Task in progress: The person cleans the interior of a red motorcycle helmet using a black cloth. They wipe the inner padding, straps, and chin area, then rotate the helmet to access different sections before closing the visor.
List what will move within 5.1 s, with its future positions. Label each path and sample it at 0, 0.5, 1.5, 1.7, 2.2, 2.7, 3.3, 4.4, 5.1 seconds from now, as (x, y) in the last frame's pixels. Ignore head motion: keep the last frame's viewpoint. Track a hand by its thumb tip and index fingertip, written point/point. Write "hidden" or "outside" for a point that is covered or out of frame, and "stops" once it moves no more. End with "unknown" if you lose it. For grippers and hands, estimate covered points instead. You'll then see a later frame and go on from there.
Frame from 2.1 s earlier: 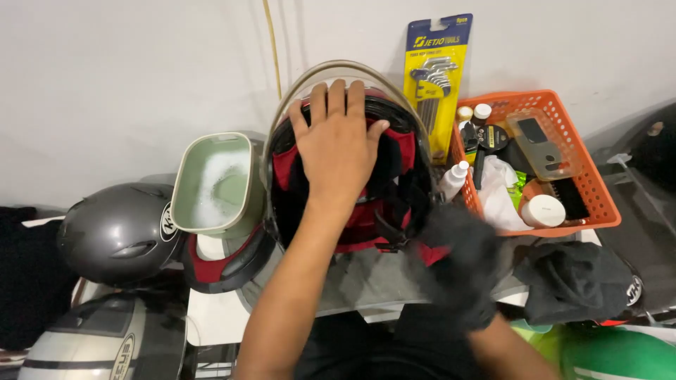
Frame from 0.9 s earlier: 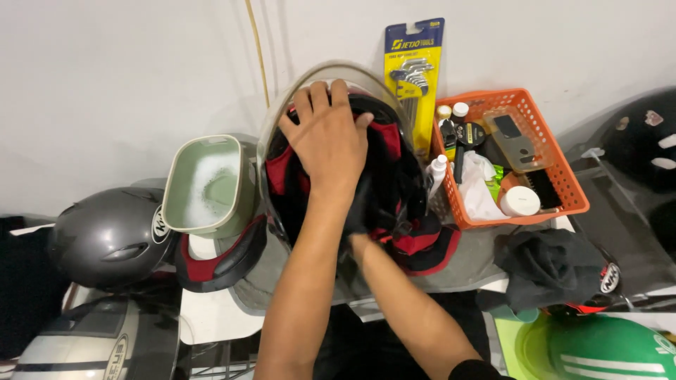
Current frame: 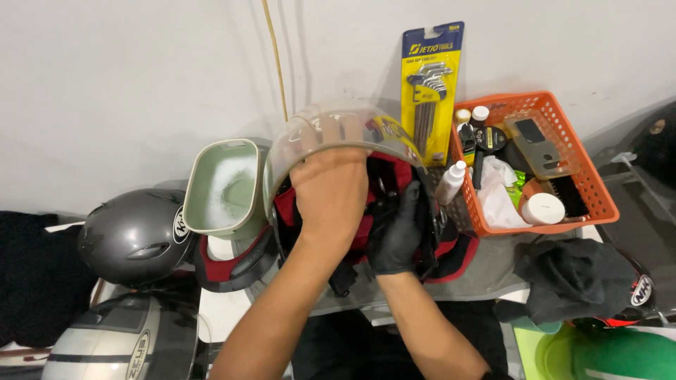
left hand: (340, 151)/(343, 175) (350, 146)/(337, 136) (357, 137)/(342, 138) (358, 138)/(341, 138) (356, 139)/(339, 139) (362, 144)/(336, 140) (364, 144)/(337, 139) (361, 139)/(342, 144) (360, 137)/(340, 145)
right hand: (413, 164)/(409, 155) (420, 177)/(398, 180) (378, 183)/(401, 160) (383, 177)/(398, 162) (403, 167)/(394, 167) (403, 183)/(395, 185) (413, 172)/(402, 174) (378, 207)/(433, 189) (358, 198)/(403, 156)

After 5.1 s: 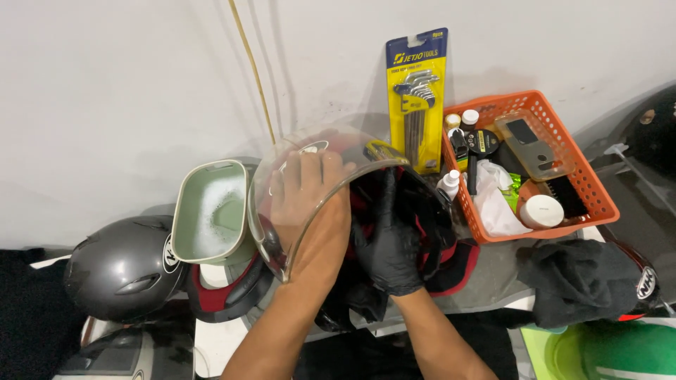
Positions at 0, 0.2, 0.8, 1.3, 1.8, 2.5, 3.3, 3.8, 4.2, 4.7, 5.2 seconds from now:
red motorcycle helmet with clear visor: (349, 209) (349, 209) (349, 205) (344, 200) (345, 205) (331, 185) (336, 188) (337, 187) (348, 194) (344, 198) (346, 206)
red and black cheek pad: (443, 254) (443, 254) (443, 254) (443, 254) (443, 254) (443, 254) (493, 295) (351, 289) (315, 252) (292, 262) (301, 270)
left hand: (346, 156)/(326, 166) (340, 153)/(324, 165) (338, 140)/(327, 126) (321, 116)/(326, 118) (299, 338)/(310, 300) (306, 244)/(248, 232) (297, 265)/(256, 243) (297, 257)/(259, 249) (300, 272)/(268, 252) (332, 291)/(265, 257) (336, 305)/(268, 272)
right hand: (350, 215)/(393, 169) (362, 213)/(397, 164) (351, 221)/(395, 169) (341, 213)/(387, 156) (308, 221)/(327, 182) (348, 342)/(334, 290) (449, 328)/(449, 297) (354, 303)/(360, 274) (298, 227)/(318, 234) (299, 283)/(274, 253) (309, 267)/(282, 246)

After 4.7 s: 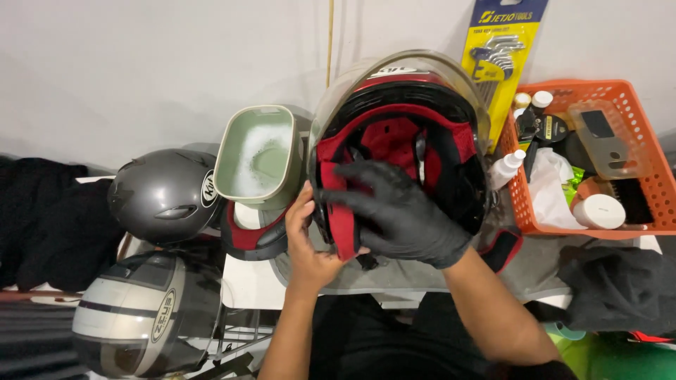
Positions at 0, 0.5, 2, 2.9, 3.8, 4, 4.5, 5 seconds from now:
red motorcycle helmet with clear visor: (399, 156) (400, 165) (425, 172) (430, 176) (403, 175) (400, 181) (398, 187) (375, 196)
red and black cheek pad: (341, 209) (344, 220) (354, 219) (571, 249) (500, 177) (490, 178) (477, 168) (446, 188)
left hand: (370, 247)/(310, 202) (371, 261)/(311, 217) (335, 257)/(324, 218) (426, 293)/(387, 236) (449, 296)/(384, 251) (449, 303)/(385, 259) (441, 308)/(377, 268) (460, 349)/(447, 335)
right hand: (344, 231)/(327, 195) (352, 220)/(331, 192) (348, 256)/(352, 214) (614, 269)/(622, 257) (521, 190)/(543, 177) (505, 189)/(529, 170) (477, 177)/(532, 142) (461, 203)/(499, 165)

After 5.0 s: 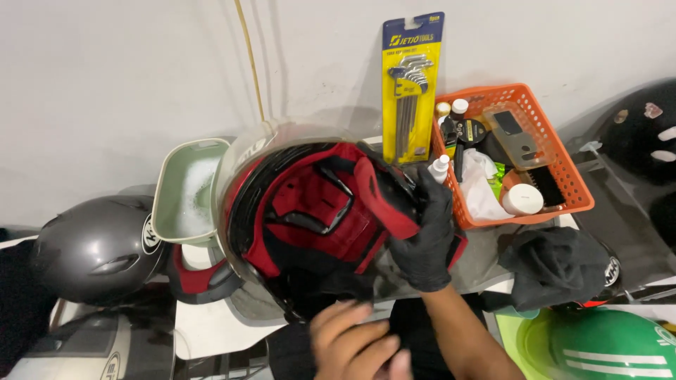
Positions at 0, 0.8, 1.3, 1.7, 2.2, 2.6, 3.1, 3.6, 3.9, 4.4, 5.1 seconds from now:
red motorcycle helmet with clear visor: (317, 216) (295, 170) (328, 176) (331, 176) (325, 191) (309, 211) (307, 199) (320, 196) (316, 193) (315, 187) (289, 200)
red and black cheek pad: (384, 198) (392, 175) (399, 174) (405, 169) (397, 177) (375, 200) (367, 206) (387, 201) (387, 199) (384, 194) (366, 204)
left hand: (406, 356)/(395, 344) (341, 181)/(300, 178) (354, 172)/(368, 181) (354, 179)/(362, 183) (381, 199)/(353, 182) (379, 208)/(365, 205) (374, 220)/(365, 214) (395, 213)/(384, 218) (401, 211)/(385, 220) (374, 194)/(377, 185) (358, 178)/(378, 173)
right hand: (398, 212)/(424, 172) (398, 189)/(399, 168) (404, 175)/(440, 150) (395, 180)/(465, 145) (411, 186)/(418, 177) (379, 225)/(392, 211) (387, 235)/(413, 196) (414, 225)/(437, 192) (409, 222)/(434, 193) (376, 224)/(413, 183) (367, 207)/(387, 168)

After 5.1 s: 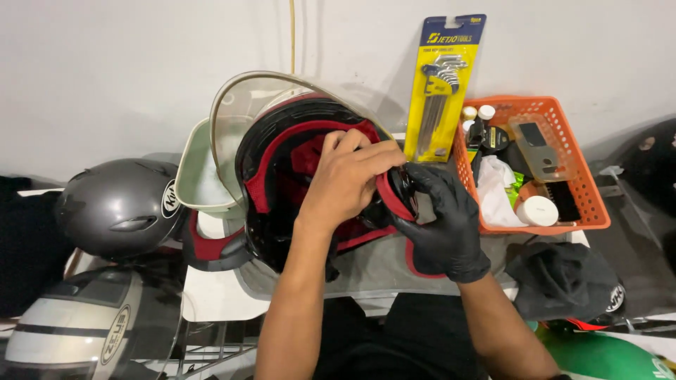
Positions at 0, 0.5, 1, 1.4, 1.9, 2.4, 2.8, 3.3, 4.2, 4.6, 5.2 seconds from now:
red motorcycle helmet with clear visor: (315, 179) (324, 185) (318, 181) (323, 181) (322, 168) (321, 159) (328, 151) stops
red and black cheek pad: (389, 192) (402, 193) (395, 187) (406, 183) (385, 174) (382, 169) (384, 161) (394, 153) (389, 154) (390, 150) (391, 141)
left hand: (383, 166)/(404, 163) (397, 175)/(413, 162) (392, 177)/(405, 151) (407, 172)/(414, 153) (389, 207)/(369, 194) (409, 211)/(369, 182) (397, 194)/(388, 182) (404, 183)/(397, 167) (408, 182)/(393, 175) (405, 177)/(399, 177) (419, 180)/(408, 179)
right hand: (389, 196)/(413, 160) (388, 212)/(422, 167) (385, 205)/(416, 162) (395, 202)/(424, 160) (399, 217)/(414, 173) (402, 212)/(415, 172) (400, 206)/(422, 164) (415, 192)/(432, 161) (413, 194)/(421, 167) (417, 186)/(425, 163) (424, 182)/(429, 163)

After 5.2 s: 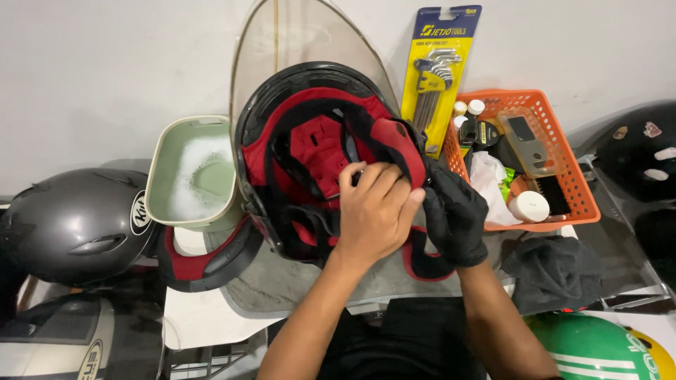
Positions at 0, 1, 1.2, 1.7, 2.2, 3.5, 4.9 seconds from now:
red motorcycle helmet with clear visor: (322, 158) (330, 169) (326, 174) (317, 153) (361, 164) stops
red and black cheek pad: (397, 150) (405, 154) (401, 159) (422, 202) stops
red and black cheek pad: (427, 260) (427, 260) (427, 260) (424, 254) (338, 227) (299, 211) (308, 211)
left hand: (426, 190)/(411, 187) (370, 200)/(408, 171) (443, 279)/(417, 209) (273, 229)/(250, 183) (319, 273)/(301, 205) (304, 237)/(270, 181) (314, 251)/(268, 189)
right hand: (425, 188)/(430, 168) (412, 173)/(434, 174) (408, 198)/(429, 175) (421, 281)/(411, 238) (329, 244)/(357, 209) (295, 229)/(285, 201) (313, 210)/(304, 225)

